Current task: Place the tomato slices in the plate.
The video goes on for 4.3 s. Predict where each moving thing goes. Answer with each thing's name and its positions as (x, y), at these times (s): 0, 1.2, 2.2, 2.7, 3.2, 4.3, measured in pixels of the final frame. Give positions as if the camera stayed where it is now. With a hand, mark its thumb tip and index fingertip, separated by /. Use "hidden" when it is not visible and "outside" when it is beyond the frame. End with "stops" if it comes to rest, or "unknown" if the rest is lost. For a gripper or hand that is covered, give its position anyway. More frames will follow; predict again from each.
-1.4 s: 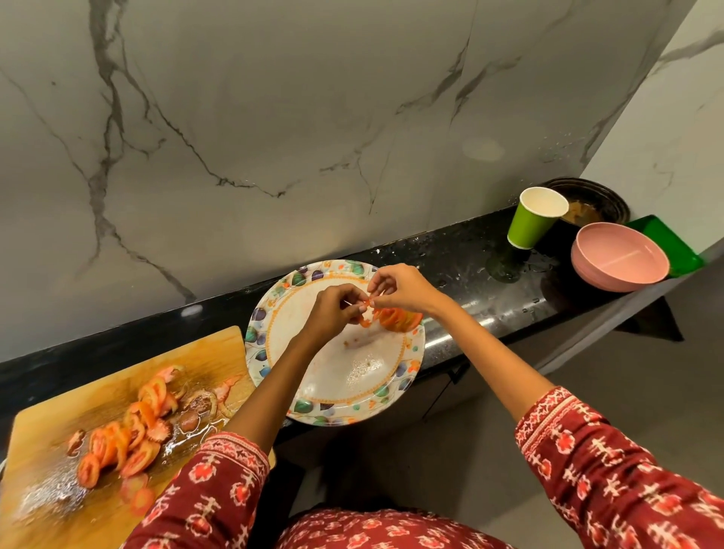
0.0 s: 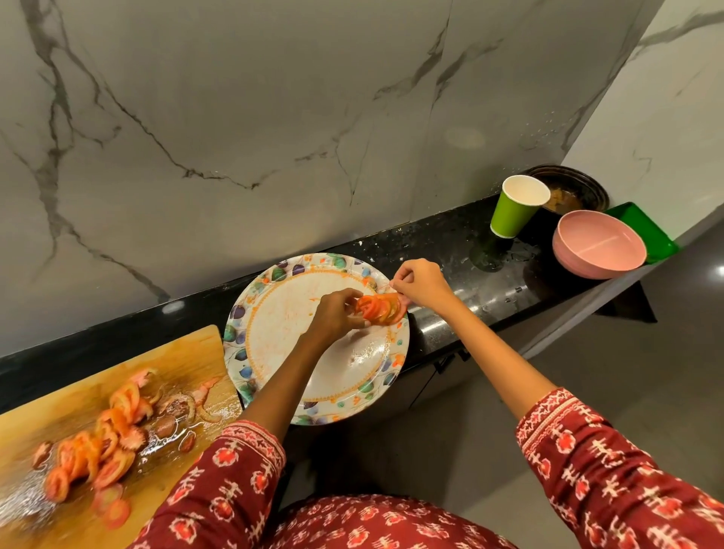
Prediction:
right hand: (394, 282)/(395, 286) (375, 314)/(368, 294) (368, 317)/(371, 296) (377, 322)/(370, 294) (378, 315)/(372, 296) (397, 312)/(387, 274)

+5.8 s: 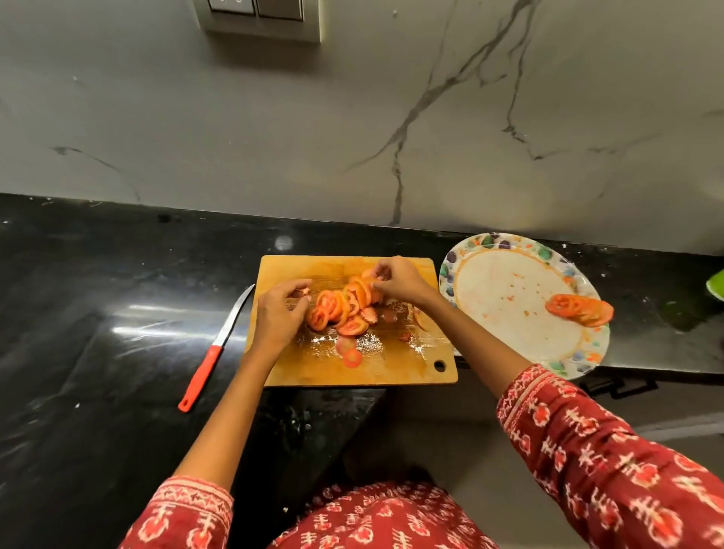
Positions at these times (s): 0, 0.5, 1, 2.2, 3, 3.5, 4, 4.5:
round orange tomato slice: (369, 278) (349, 278) (306, 269) (391, 280) (528, 290) (551, 297) hidden hidden
thin orange tomato slice: hidden hidden hidden (423, 272) (558, 289) (575, 286) (563, 300) (556, 303)
left hand: (307, 294)/(308, 279) (341, 284)/(340, 269) (299, 274)/(300, 275) (386, 282)/(386, 277) (523, 290)/(518, 287) (543, 291)/(542, 290) (551, 308)/(544, 283) (565, 317)/(549, 285)
right hand: (373, 282)/(371, 276) (352, 268)/(347, 263) (353, 266)/(351, 262) (438, 277)/(431, 267) (572, 295)/(569, 288) (570, 283)/(565, 277) (568, 289)/(569, 285) (588, 287)/(591, 288)

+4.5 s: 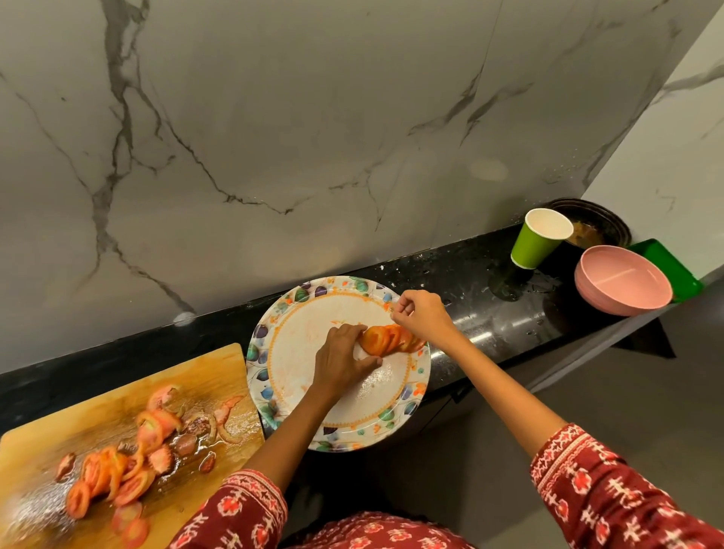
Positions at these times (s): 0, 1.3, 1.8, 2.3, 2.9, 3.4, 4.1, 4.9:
left hand: (384, 354)/(364, 323) (379, 349)/(367, 321) (380, 352)/(367, 319) (356, 351)/(345, 324) (132, 429)/(123, 402) (51, 493)/(45, 467) (69, 488)/(56, 461) (91, 505)/(62, 470)
right hand: (396, 314)/(398, 315) (382, 349)/(372, 311) (384, 350)/(378, 305) (404, 315)/(399, 290) (217, 389)/(208, 373) (141, 431)/(143, 415) (139, 408)/(136, 405) (138, 423)/(129, 410)

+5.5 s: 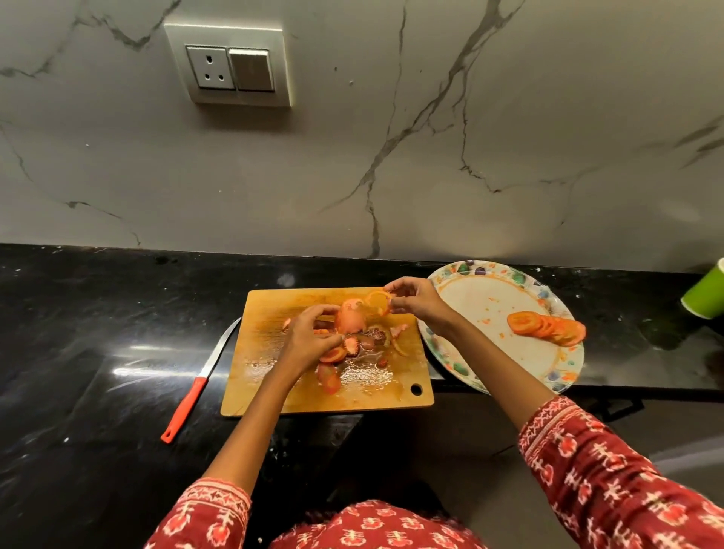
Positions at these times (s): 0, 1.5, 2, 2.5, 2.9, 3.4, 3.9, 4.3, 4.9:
thin tomato ring: (378, 302) (522, 310) (516, 319) hidden hidden hidden hidden hidden hidden
red tomato slice: (350, 318) (513, 311) (506, 320) (515, 319) (512, 319) (504, 323) stops
thin tomato sliver: hidden hidden hidden hidden hidden hidden hidden (373, 329) (354, 323)
left hand: (342, 338)/(340, 309) (521, 318)/(512, 286) (504, 327)/(499, 297) (524, 327)/(511, 302) (520, 331)/(511, 303) (484, 325)/(473, 295) (376, 318)/(373, 298) (304, 328)/(301, 311) (351, 329)/(350, 310)
right hand: (389, 303)/(384, 292) (522, 304)/(519, 299) (515, 307)/(515, 308) (539, 295)/(525, 290) (540, 299)/(525, 291) (523, 277)/(516, 282) (430, 299)/(425, 295) (380, 325)/(377, 321) (358, 329)/(351, 309)

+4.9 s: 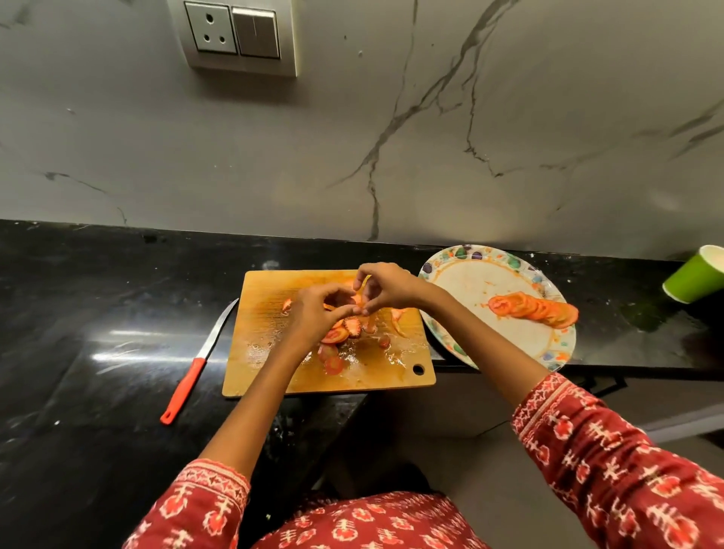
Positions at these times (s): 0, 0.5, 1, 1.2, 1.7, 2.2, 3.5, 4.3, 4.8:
thin tomato sliver: (359, 303) (345, 321) (355, 320) (368, 308) (447, 297) (485, 295) (497, 296) (504, 301) (507, 303)
curved tomato piece: (397, 314) (390, 318) (401, 314) (405, 312) (488, 288) (495, 299) (503, 290) (505, 303) (509, 303)
left hand: (355, 309)/(354, 291) (346, 315)/(340, 315) (353, 314)/(349, 315) (365, 305)/(361, 304) (439, 292)/(438, 292) (474, 289)/(473, 288) (488, 299)/(489, 291) (506, 311)/(495, 295) (511, 319)/(500, 280)
right hand: (362, 310)/(355, 290) (386, 314)/(393, 305) (401, 316)/(408, 317) (412, 307)/(418, 310) (500, 284)/(501, 288) (504, 290)/(509, 293) (516, 290)/(514, 288) (519, 306)/(519, 307) (545, 302)/(544, 298)

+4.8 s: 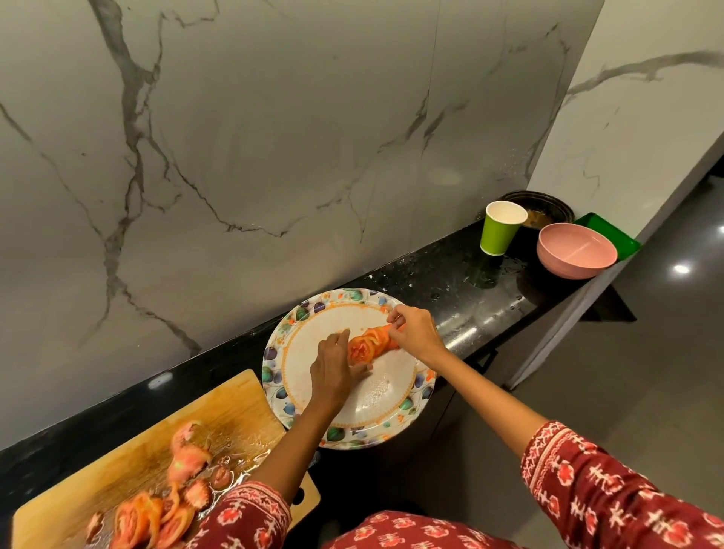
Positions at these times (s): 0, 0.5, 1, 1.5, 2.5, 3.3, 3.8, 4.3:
large round tomato slice: hidden hidden hidden hidden (161, 467) (127, 505) (230, 407) (353, 342)
red-orange tomato slice: hidden hidden hidden hidden (117, 539) outside (171, 459) (299, 366)
left hand: (371, 363)/(345, 326) (370, 355)/(349, 327) (364, 358)/(342, 324) (258, 383)/(243, 363) (111, 517)/(97, 492) outside (158, 466)/(156, 456) (293, 368)/(292, 365)
right hand: (392, 329)/(390, 324) (391, 320)/(386, 308) (386, 326)/(381, 311) (309, 340)/(304, 334) (156, 475)/(144, 463) (115, 506)/(118, 497) (225, 404)/(227, 402) (360, 335)/(355, 333)

